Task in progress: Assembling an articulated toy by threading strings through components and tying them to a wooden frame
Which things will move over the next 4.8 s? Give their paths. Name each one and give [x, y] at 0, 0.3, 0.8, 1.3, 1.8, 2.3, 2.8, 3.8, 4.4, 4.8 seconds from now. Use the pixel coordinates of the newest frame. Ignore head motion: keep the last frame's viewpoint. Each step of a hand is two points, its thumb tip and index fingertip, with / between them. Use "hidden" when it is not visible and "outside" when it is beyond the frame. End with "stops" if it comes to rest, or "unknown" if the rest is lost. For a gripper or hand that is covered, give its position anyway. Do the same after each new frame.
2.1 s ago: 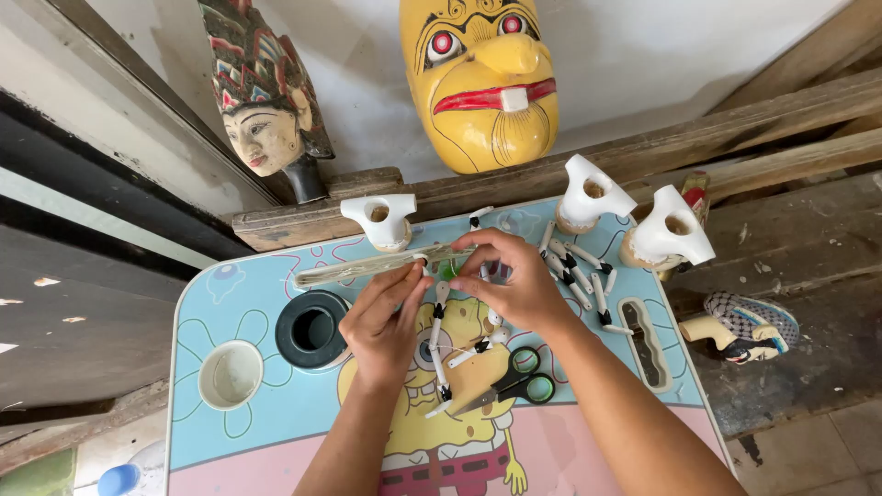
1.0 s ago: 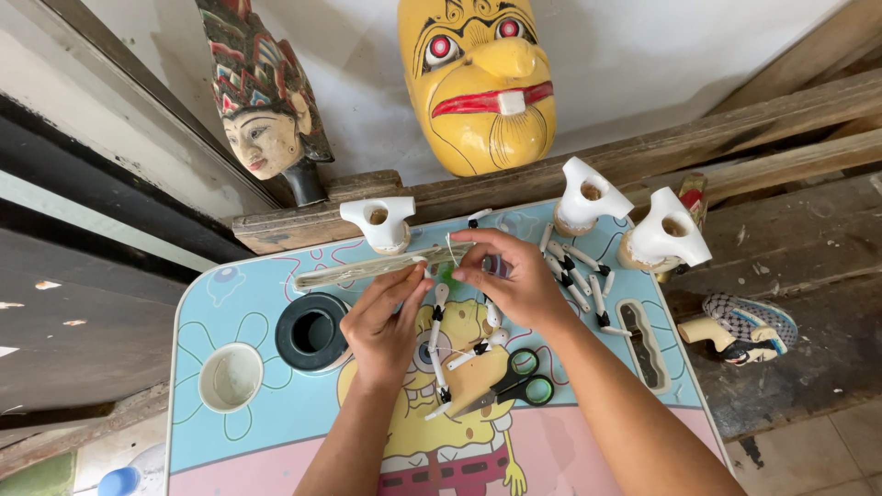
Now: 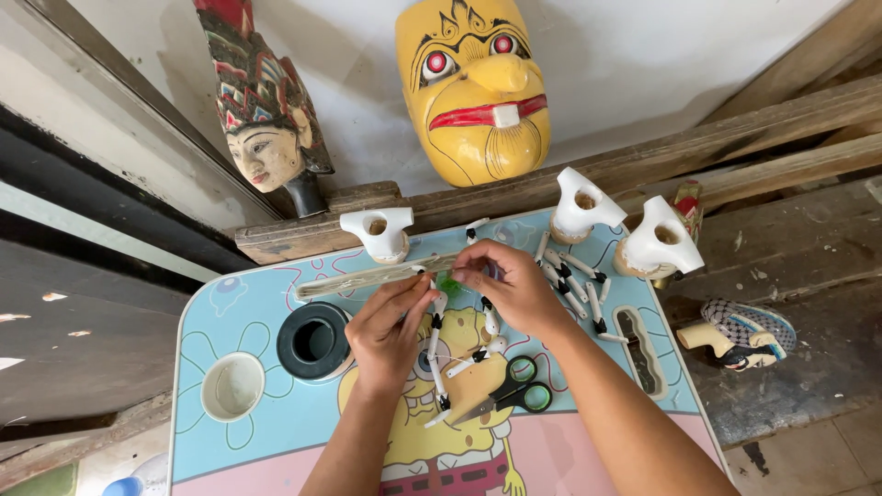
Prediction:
thin white string: [444, 267] [449, 273] [466, 259] [452, 274] [451, 263] [449, 265] [444, 272] [438, 267] [442, 266] [454, 257]
left hand: [435, 289]/[431, 281] [432, 288]/[427, 279] [425, 285]/[419, 277] [416, 289]/[410, 285] [410, 285]/[404, 281] [413, 291]/[408, 289] [408, 289]/[402, 286] [410, 285]/[404, 280] stops
right hand: [455, 276]/[451, 265] [458, 279]/[459, 269] [469, 260]/[471, 253] [468, 262]/[468, 253] [472, 263]/[471, 252] [476, 262]/[466, 257] [474, 269]/[460, 275] [451, 278]/[449, 278] [460, 260]/[455, 254] [474, 252]/[474, 229]

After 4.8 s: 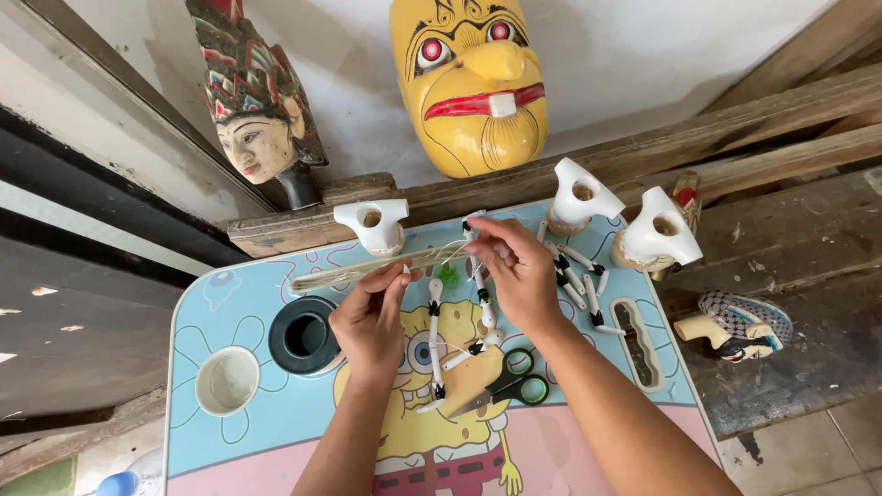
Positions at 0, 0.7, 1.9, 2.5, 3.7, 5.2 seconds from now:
white jointed puppet arm with black bands: [405, 270] [388, 280] [382, 281] [380, 278] [379, 278] [397, 273]
thin white string: [449, 249] [434, 255] [424, 261] [442, 255] [431, 250] [462, 252]
left hand: [404, 278]/[401, 270] [381, 281]/[383, 281] [375, 283]/[375, 283] [368, 283]/[370, 283] [370, 284]/[372, 285] [403, 280]/[396, 279]
right hand: [470, 244]/[469, 221] [454, 251]/[446, 250] [471, 271]/[442, 258] [472, 246]/[462, 237] [469, 262]/[457, 250] [492, 243]/[483, 238]

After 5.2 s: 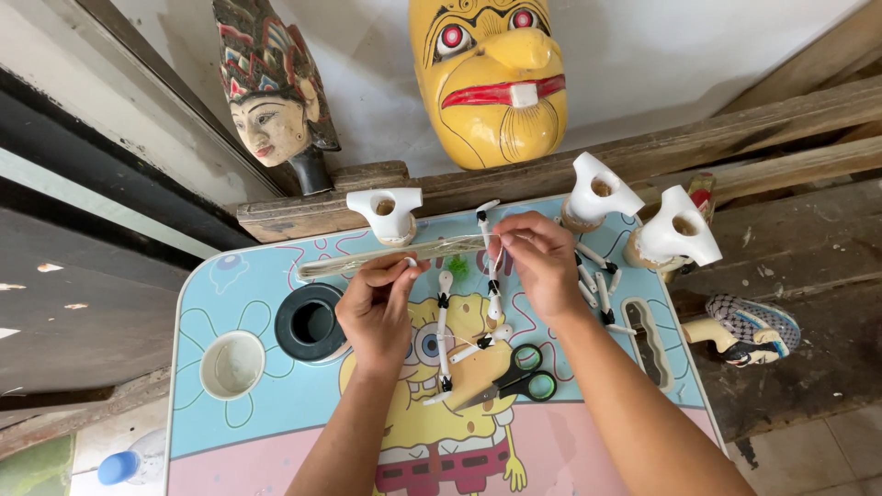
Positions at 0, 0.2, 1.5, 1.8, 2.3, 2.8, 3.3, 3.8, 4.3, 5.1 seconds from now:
white jointed puppet arm with black bands: [409, 263] [410, 262] [418, 265] [435, 275] [443, 281] [431, 272] [442, 280] [442, 280] [443, 280] [412, 262]
left hand: [415, 270]/[408, 269] [413, 267]/[406, 268] [416, 268]/[414, 274] [433, 279]/[427, 284] [443, 285]/[436, 286] [432, 274]/[427, 280] [440, 283]/[435, 288] [442, 284]/[433, 287] [442, 282]/[433, 287] [415, 267]/[412, 274]
right hand: [506, 236]/[497, 230] [520, 245]/[504, 243] [484, 242]/[480, 225] [471, 258]/[466, 246] [462, 272]/[457, 265] [482, 249]/[476, 244] [458, 271]/[455, 264] [454, 279]/[453, 264] [471, 256]/[472, 248] [501, 233]/[486, 235]

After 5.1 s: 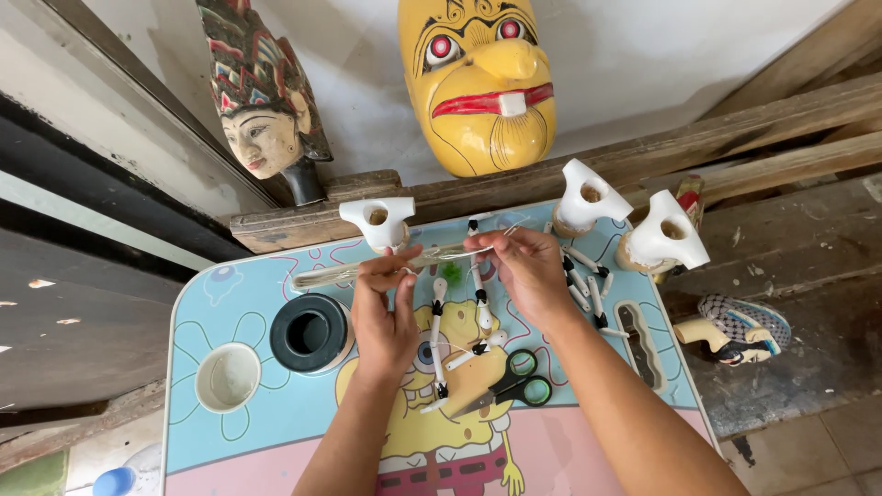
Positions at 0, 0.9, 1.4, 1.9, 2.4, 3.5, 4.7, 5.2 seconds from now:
white jointed puppet arm with black bands: [407, 271] [398, 276] [397, 268] [400, 267] [401, 267] [458, 285] stops
thin white string: [469, 252] [482, 244] [486, 243] [485, 242] [485, 244] [495, 274] [442, 278] [445, 275]
left hand: [409, 276]/[407, 283] [402, 282]/[395, 289] [395, 275]/[391, 282] [395, 274]/[393, 280] [397, 274]/[393, 282] [441, 288]/[436, 292] [407, 273]/[412, 283] [401, 276]/[400, 286]
right hand: [495, 240]/[480, 242] [527, 229]/[513, 221] [544, 226]/[525, 214] [548, 222]/[529, 213] [541, 222]/[526, 217] [552, 220]/[532, 227] [450, 290]/[451, 268] [457, 281]/[459, 264]

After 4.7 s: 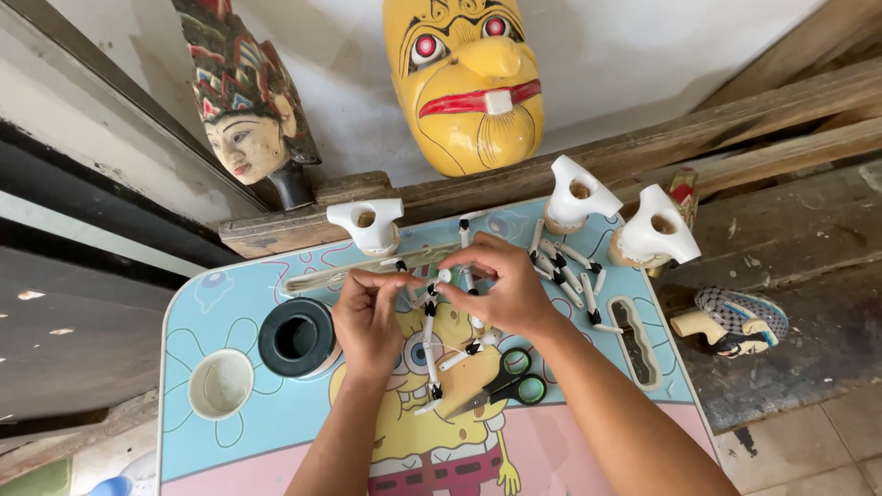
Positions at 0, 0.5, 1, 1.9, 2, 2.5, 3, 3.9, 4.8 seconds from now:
thin white string: [430, 278] [434, 275] [432, 274] [431, 277] [430, 280] [430, 287] [441, 273] [433, 266] [447, 258]
left hand: [395, 274]/[400, 284] [389, 277]/[388, 287] [381, 276]/[384, 287] [383, 279]/[383, 289] [399, 279]/[395, 288] [429, 286]/[421, 287] [432, 277]/[427, 273] [411, 274]/[407, 267] [413, 273]/[379, 222]
right hand: [439, 290]/[439, 268] [446, 281]/[447, 263] [450, 285]/[447, 262] [447, 279]/[442, 248] [451, 282]/[442, 250] [430, 293]/[434, 287] [449, 268]/[447, 266] [448, 261]/[447, 257] [452, 256]/[450, 252]

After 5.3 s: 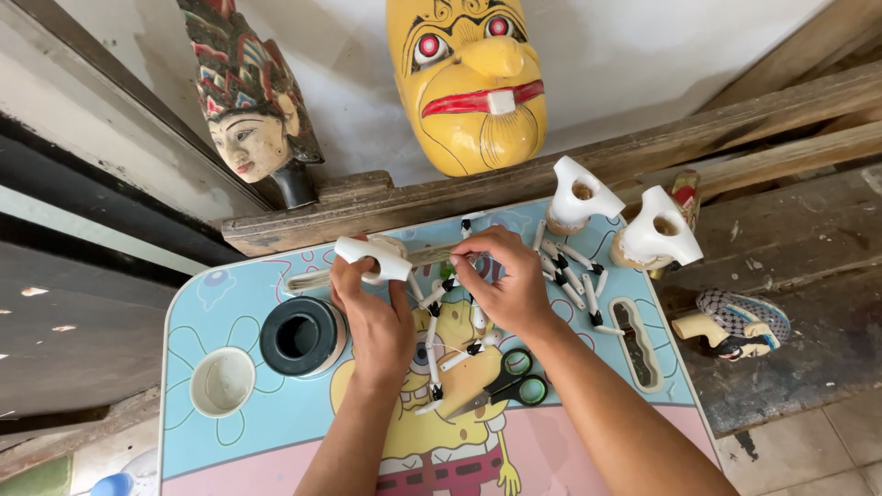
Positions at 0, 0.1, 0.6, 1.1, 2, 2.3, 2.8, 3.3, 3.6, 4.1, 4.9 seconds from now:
white wooden puppet torso: [372, 263] [373, 263] [391, 268] [397, 264] stops
left hand: [395, 272]/[371, 267] [397, 272]/[373, 263] [413, 275]/[388, 249] [418, 273]/[387, 240] stops
right hand: [455, 256]/[453, 254] [454, 255]/[453, 252] [458, 257]/[457, 254] [458, 258]/[455, 257] [459, 256]/[457, 254] [456, 259]/[456, 255] [458, 258]/[457, 260] [475, 255]/[472, 270] [470, 253]/[470, 270] [455, 257]/[448, 261] [453, 266]/[449, 265]

